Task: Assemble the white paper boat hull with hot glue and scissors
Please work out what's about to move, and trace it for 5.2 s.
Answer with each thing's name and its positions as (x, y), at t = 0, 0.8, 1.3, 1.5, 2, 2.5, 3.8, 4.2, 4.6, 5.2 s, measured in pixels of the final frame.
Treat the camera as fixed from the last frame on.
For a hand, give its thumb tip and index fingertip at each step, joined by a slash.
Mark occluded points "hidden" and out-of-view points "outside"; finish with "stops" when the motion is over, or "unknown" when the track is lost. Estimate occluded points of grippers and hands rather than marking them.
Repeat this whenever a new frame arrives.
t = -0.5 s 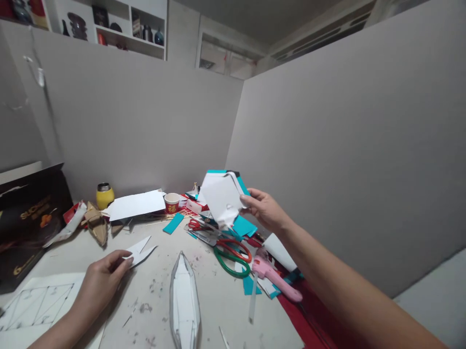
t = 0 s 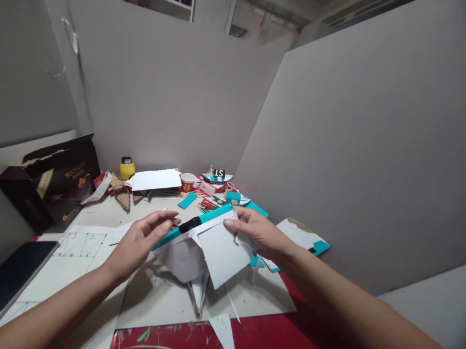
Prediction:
torn white cardboard with teal edge: (206, 244) (189, 253) (187, 274) (194, 275) (268, 169) (250, 185) stops
left hand: (172, 222)/(178, 215) (180, 253)/(187, 232) (182, 259)/(184, 245) (188, 267)/(187, 263) (168, 232)/(171, 229) (162, 237)/(165, 235) (177, 268)/(191, 240) (181, 275)/(198, 250) (186, 287)/(207, 264) (176, 246)/(184, 231)
right hand: (224, 221)/(220, 222) (215, 250)/(215, 259) (222, 257)/(209, 242) (228, 258)/(216, 245) (289, 178)/(286, 174) (265, 192)/(266, 183) (199, 265)/(185, 266) (204, 277)/(205, 287) (215, 302)/(210, 306) (236, 279)/(239, 291)

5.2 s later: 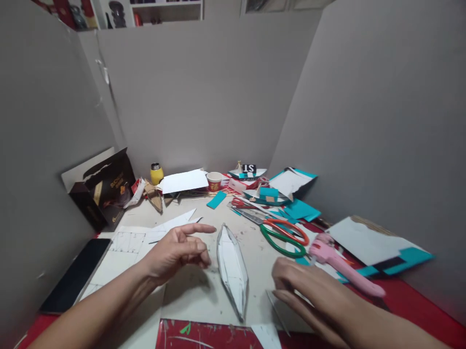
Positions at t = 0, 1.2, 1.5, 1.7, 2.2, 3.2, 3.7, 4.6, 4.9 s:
teal card printed FASH with white back: (183, 180) (179, 157) (178, 150) (165, 154) (159, 187) (159, 198) stops
teal card printed ON ST with white back: hidden hidden (199, 173) (199, 173) (199, 173) (195, 172) (213, 180) (300, 219) (303, 224)
right hand: (276, 287)/(282, 301) (278, 288)/(273, 296) (282, 282)/(277, 294) (281, 283)/(277, 297) (273, 282)/(273, 295) (271, 274)/(271, 288) (267, 272)/(261, 280) (294, 239)/(281, 232) (290, 241)/(286, 250)

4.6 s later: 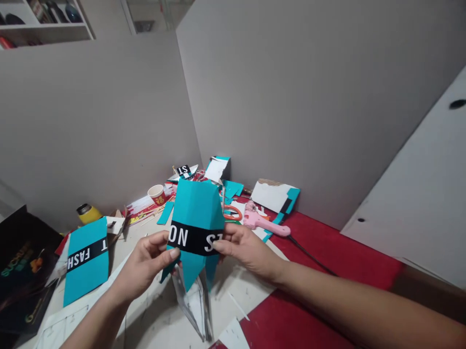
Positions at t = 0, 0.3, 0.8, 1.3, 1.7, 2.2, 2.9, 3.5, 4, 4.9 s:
teal card printed ON ST with white back: (195, 233) (199, 236) (200, 252) (201, 236) (195, 256) (190, 264) (176, 258) (133, 248) (113, 252) (109, 252)
scissors with green and orange handles: (231, 214) (231, 214) (231, 214) (231, 214) (231, 214) (231, 214) (231, 214) (231, 214) (206, 230) (193, 267)
left hand: (180, 252)/(187, 242) (185, 254)/(192, 240) (166, 262)/(179, 252) (183, 253)/(178, 227) (193, 262)/(202, 247) (190, 259)/(193, 244) (179, 251)/(184, 237) (152, 235)/(145, 220) (139, 233)/(134, 219) (143, 249)/(146, 236)
right hand: (212, 243)/(207, 236) (210, 246)/(215, 253) (227, 220)/(212, 236) (215, 238)/(210, 231) (212, 261)/(209, 258) (211, 272)/(202, 267) (203, 278)/(210, 289) (231, 226)/(224, 223) (228, 226)/(223, 221) (207, 233)/(210, 250)

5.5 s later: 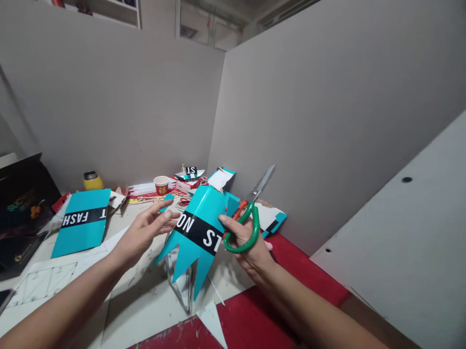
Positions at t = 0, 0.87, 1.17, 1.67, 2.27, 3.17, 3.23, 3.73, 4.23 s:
teal card printed ON ST with white back: (198, 230) (171, 203) (154, 191) (114, 166) (173, 171) (175, 176) (176, 176) (188, 184) (179, 183)
scissors with green and orange handles: (246, 213) (229, 228) (229, 229) (223, 233) (213, 239) (213, 235) (213, 234) (220, 229) (215, 230)
left hand: (174, 212)/(176, 199) (168, 208)/(168, 192) (156, 202)/(155, 197) (129, 180)/(128, 179) (185, 178)/(181, 166) (191, 184)/(191, 181) (194, 186)/(194, 185) (204, 193)/(205, 198) (206, 204)/(198, 198)
right hand: (220, 214)/(220, 201) (210, 224)/(213, 227) (216, 221)/(213, 235) unknown

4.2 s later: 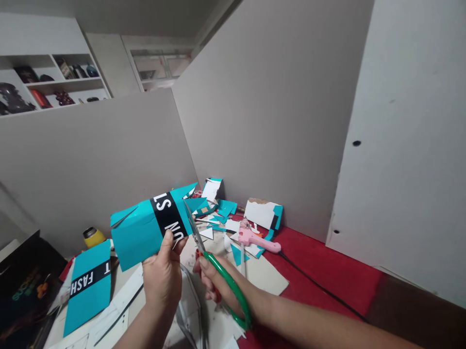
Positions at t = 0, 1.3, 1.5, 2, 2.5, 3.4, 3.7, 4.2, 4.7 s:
teal card printed ON ST with white back: (154, 225) (185, 250) (189, 254) (200, 257) (194, 236) (201, 240) (185, 231) (132, 217) (148, 220)
scissors with green and orange handles: (205, 258) (245, 222) (240, 225) (242, 231) (234, 232) (242, 233) (239, 234) (208, 272) (206, 274)
right hand: (199, 258)/(195, 273) (240, 208)/(228, 227) (225, 216)/(220, 231) (218, 230)/(216, 236) (211, 237)/(217, 240) (219, 238)/(222, 240) (216, 236)/(219, 244) (203, 293)/(199, 279) (201, 292)/(199, 280)

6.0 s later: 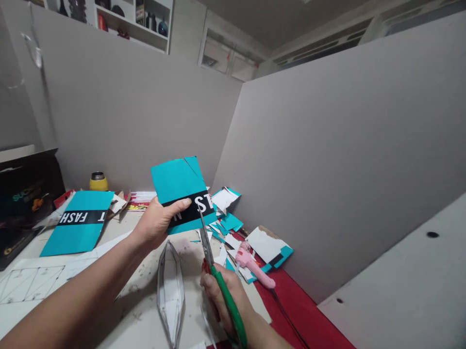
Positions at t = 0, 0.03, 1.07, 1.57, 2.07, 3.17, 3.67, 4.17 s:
teal card printed ON ST with white back: (183, 195) (183, 195) (202, 217) (193, 222) (189, 225) (184, 222) (195, 235) (193, 236)
scissors with green and orange handles: (214, 271) (214, 272) (216, 269) (217, 267) (218, 268) (223, 271) (225, 265) (219, 262)
left hand: (192, 199)/(187, 183) (192, 199)/(188, 183) (210, 222)/(210, 211) (196, 203)/(195, 198) (196, 205)/(193, 200) (198, 206)/(192, 205) (205, 215)/(200, 211) (204, 214)/(199, 210)

